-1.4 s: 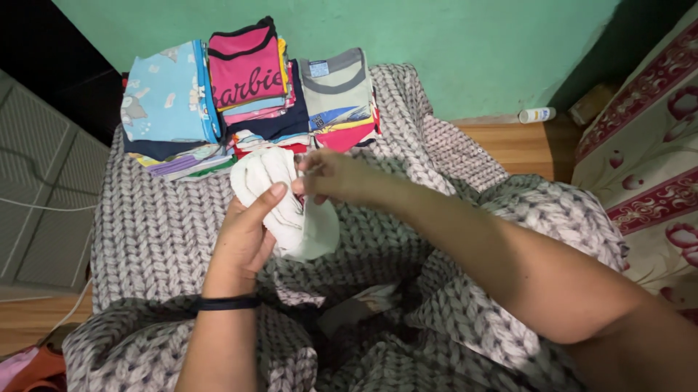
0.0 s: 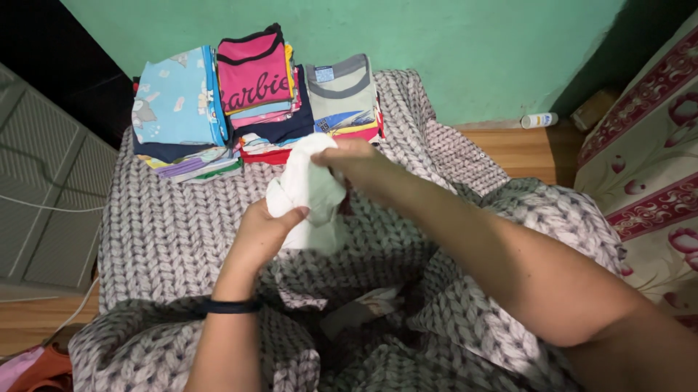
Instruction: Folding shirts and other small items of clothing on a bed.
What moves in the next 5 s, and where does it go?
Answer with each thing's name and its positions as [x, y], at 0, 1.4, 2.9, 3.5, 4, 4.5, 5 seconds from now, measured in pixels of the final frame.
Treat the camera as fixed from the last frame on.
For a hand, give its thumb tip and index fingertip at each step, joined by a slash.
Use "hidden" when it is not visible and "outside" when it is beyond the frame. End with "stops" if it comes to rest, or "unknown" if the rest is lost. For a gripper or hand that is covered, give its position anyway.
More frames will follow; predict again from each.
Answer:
small white ribbed top: [309, 196] [299, 180] [321, 214] [337, 166] [305, 167] [291, 165] [356, 211]
left hand: [305, 210]/[304, 197] [249, 175]/[268, 167] [307, 205]/[315, 190] [261, 195]/[249, 188] [206, 171]/[210, 162] [201, 141]/[193, 141] [349, 182]/[337, 178]
right hand: [317, 159]/[314, 165] [329, 128]/[323, 132] [312, 173]/[312, 163] [374, 94]/[377, 95] [416, 83]/[408, 86] [413, 108]/[414, 107] [346, 199]/[342, 164]

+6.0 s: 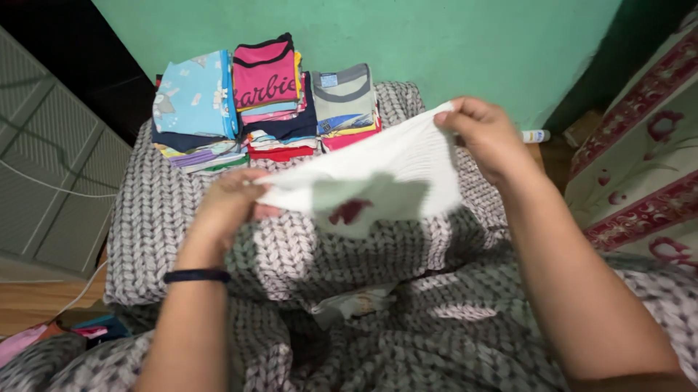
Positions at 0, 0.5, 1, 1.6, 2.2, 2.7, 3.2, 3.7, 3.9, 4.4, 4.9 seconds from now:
small white ribbed top: [376, 174] [325, 147] [330, 204] [324, 201] [333, 211] [334, 214] [338, 208] [337, 207] [338, 208] [335, 196] [335, 197]
left hand: [267, 191]/[273, 180] [236, 166]/[234, 147] [263, 241]/[252, 236] [333, 249]/[315, 213] [326, 234]/[310, 201] [332, 232]/[308, 200] [331, 233]/[310, 199] [324, 277]/[332, 220] [296, 266]/[310, 226] [277, 223]/[275, 215] [288, 212]/[273, 192]
right hand: [440, 117]/[438, 117] [420, 138]/[416, 130] [406, 232]/[404, 217] [342, 223]/[346, 197] [317, 217]/[314, 191] [355, 192]/[368, 166] [374, 223]/[377, 194] [383, 254]/[358, 235] [397, 259]/[370, 233] [392, 201]/[400, 201] [388, 201]/[397, 185]

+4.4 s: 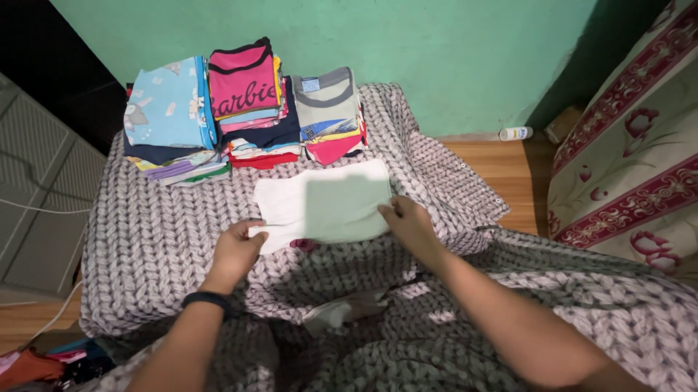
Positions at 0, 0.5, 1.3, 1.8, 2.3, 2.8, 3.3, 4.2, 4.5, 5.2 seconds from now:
small white ribbed top: [324, 205] [324, 206] [326, 205] [322, 210] [324, 211] [321, 223] [326, 220] [322, 220] [312, 220] [300, 220]
left hand: [266, 235]/[264, 226] [276, 223]/[261, 203] [321, 245]/[314, 216] [273, 206]/[261, 188] [258, 206]/[252, 187] [253, 223]/[254, 213] [334, 239]/[320, 200] [306, 230]/[276, 193] [347, 236]/[326, 195] [312, 204]/[326, 195]
right hand: [382, 207]/[390, 206] [378, 207]/[386, 191] [361, 235]/[370, 206] [368, 200]/[367, 184] [372, 177]/[366, 165] [385, 216]/[382, 207] [344, 228]/[341, 202] [356, 224]/[369, 198] [372, 223]/[389, 202] [352, 209]/[361, 198]

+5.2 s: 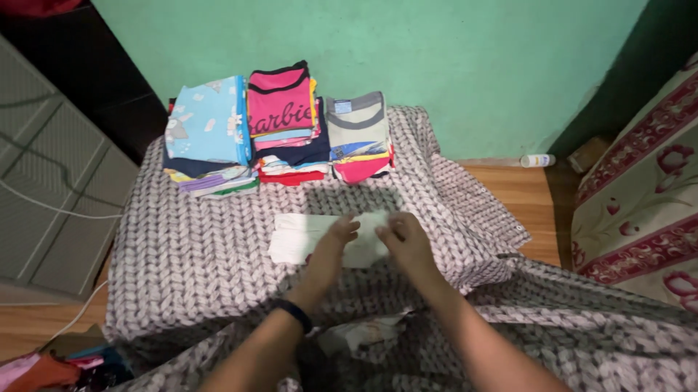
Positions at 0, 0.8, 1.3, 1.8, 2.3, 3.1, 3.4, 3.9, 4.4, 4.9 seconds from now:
small white ribbed top: [327, 238] [300, 236] [310, 238] [313, 236] [312, 217] [324, 249] [333, 243] [352, 204] [350, 109] [353, 93]
left hand: [342, 224]/[354, 215] [277, 235]/[264, 216] [311, 249]/[290, 223] [309, 246]/[283, 215] [290, 206]/[321, 208] [306, 229]/[316, 226] [313, 222]/[323, 215] [302, 223]/[294, 210] [318, 238]/[297, 212] [323, 240]/[299, 210]
right hand: [381, 230]/[388, 220] [303, 265]/[305, 224] [316, 263]/[328, 216] [337, 240]/[352, 227] [331, 241]/[327, 231] [340, 290]/[334, 283] [349, 242]/[361, 217] [361, 196]/[356, 189] [357, 99]/[365, 77] [328, 119]/[335, 87]

